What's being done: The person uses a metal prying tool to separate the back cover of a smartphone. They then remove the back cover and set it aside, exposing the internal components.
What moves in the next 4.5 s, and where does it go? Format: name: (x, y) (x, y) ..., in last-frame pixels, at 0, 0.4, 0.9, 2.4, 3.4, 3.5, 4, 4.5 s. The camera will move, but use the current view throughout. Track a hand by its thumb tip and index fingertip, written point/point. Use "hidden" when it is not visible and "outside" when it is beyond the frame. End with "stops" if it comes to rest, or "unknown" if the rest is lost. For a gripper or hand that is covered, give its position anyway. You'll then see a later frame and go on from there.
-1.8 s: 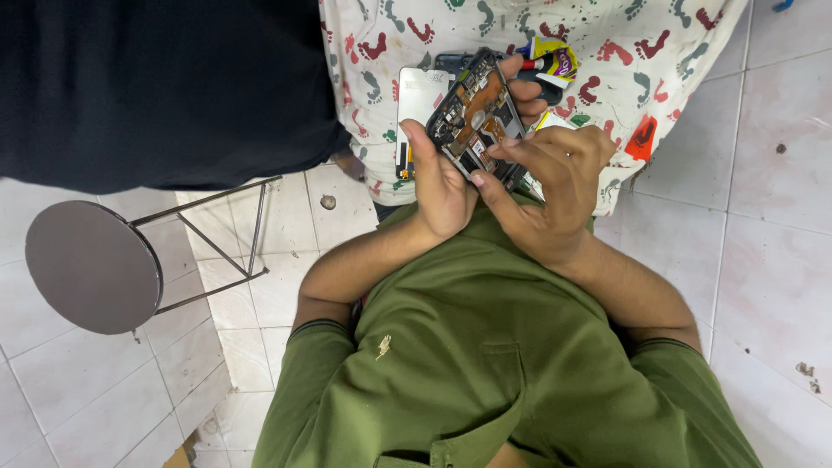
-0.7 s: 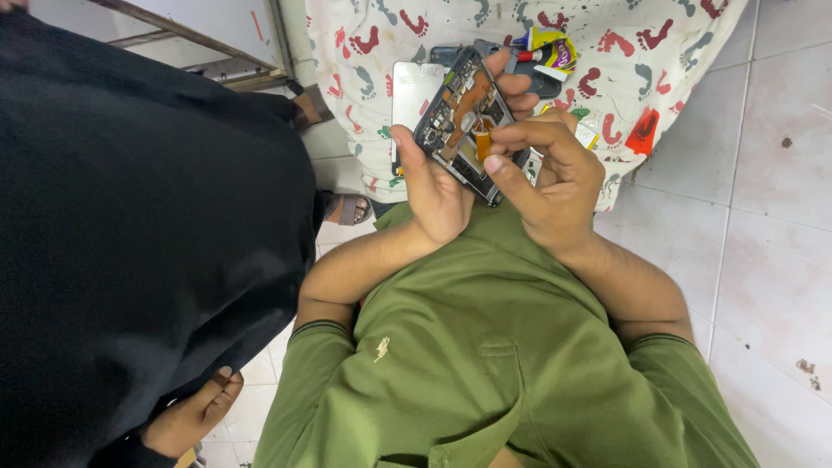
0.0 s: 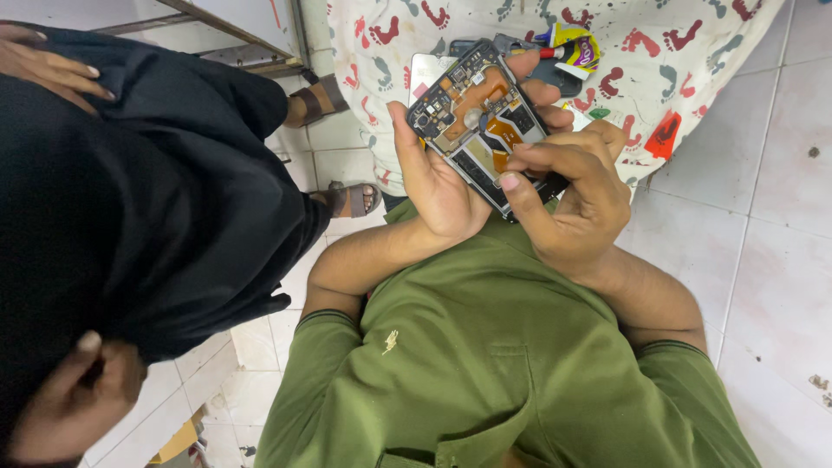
opened smartphone body with exposed circuits: (485, 127) (490, 124) (484, 121) (487, 116) (493, 123) (490, 123) (482, 109) (472, 110)
left hand: (383, 107)/(515, 79) (386, 115)/(515, 79) (389, 125)/(512, 83) (402, 138)/(514, 83) (421, 148)/(514, 83) (424, 151)/(514, 85) (406, 123)/(503, 70) (385, 125)/(493, 60)
right hand: (509, 170)/(530, 151) (509, 162)/(525, 143) (483, 168)/(514, 145) (487, 160)/(498, 147) (483, 167)/(492, 170) (483, 165)/(492, 173) (479, 155)/(493, 137) (487, 154)/(496, 139)

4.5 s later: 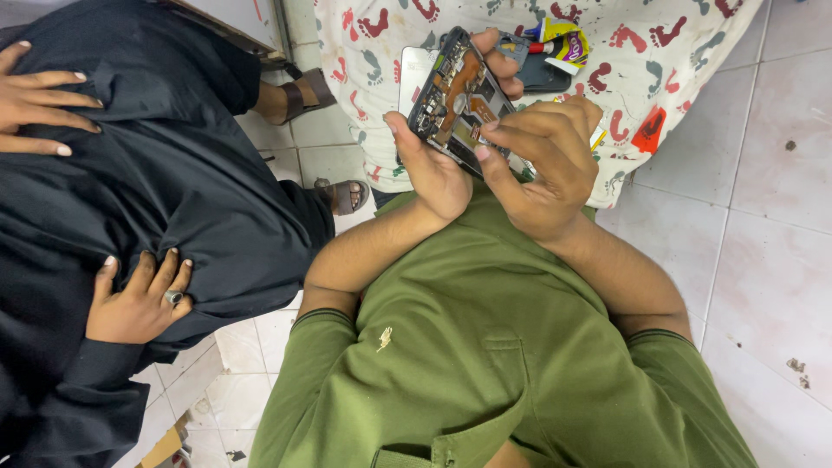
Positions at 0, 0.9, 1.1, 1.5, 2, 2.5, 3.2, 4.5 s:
opened smartphone body with exposed circuits: (465, 104) (457, 94) (466, 92) (512, 57) (663, 37) (626, 42) (543, 84) (512, 94)
grey display panel with orange flex cable: hidden hidden hidden (432, 93) (355, 110) (78, 164) hidden (6, 240)
left hand: (378, 120)/(486, 54) (362, 74)/(458, 29) (371, 69)/(464, 28) (363, 54)/(454, 24) (310, 193)/(364, 204) (62, 85)/(82, 19) (419, 73)/(428, 45) (463, 70)/(463, 26)
right hand: (481, 149)/(491, 133) (473, 171)/(485, 135) (479, 168)/(495, 122) (515, 149)/(567, 91) (624, 144)/(711, 79) (613, 112)/(671, 68) (548, 150)/(585, 101) (535, 171)/(581, 115)

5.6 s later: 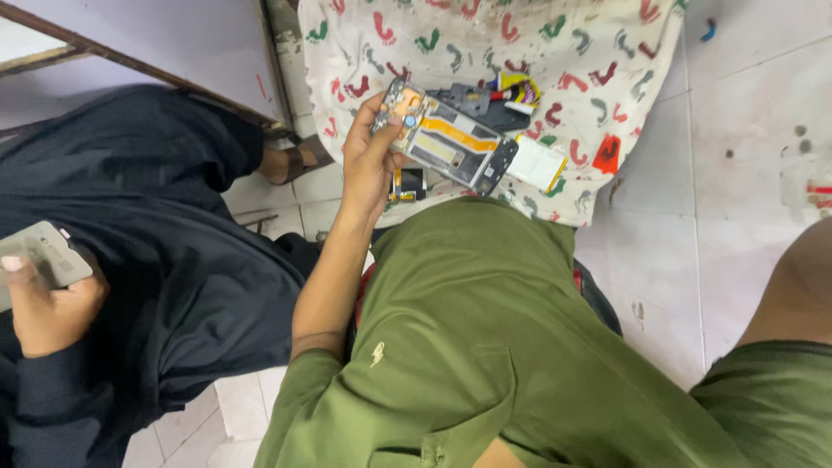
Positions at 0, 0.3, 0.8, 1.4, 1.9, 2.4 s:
opened smartphone body with exposed circuits: (445, 137) (442, 132) (444, 133) (443, 136) (433, 132) (388, 144)
left hand: (396, 116)/(396, 87) (393, 118)/(394, 89) (395, 118)/(398, 91) (395, 120)/(397, 95) (383, 118)/(383, 93) (343, 132)/(339, 104)
right hand: (651, 216)/(650, 187) (661, 214)/(651, 196) (663, 261)/(638, 259) (725, 406)/(714, 421) outside (471, 173)/(468, 113)

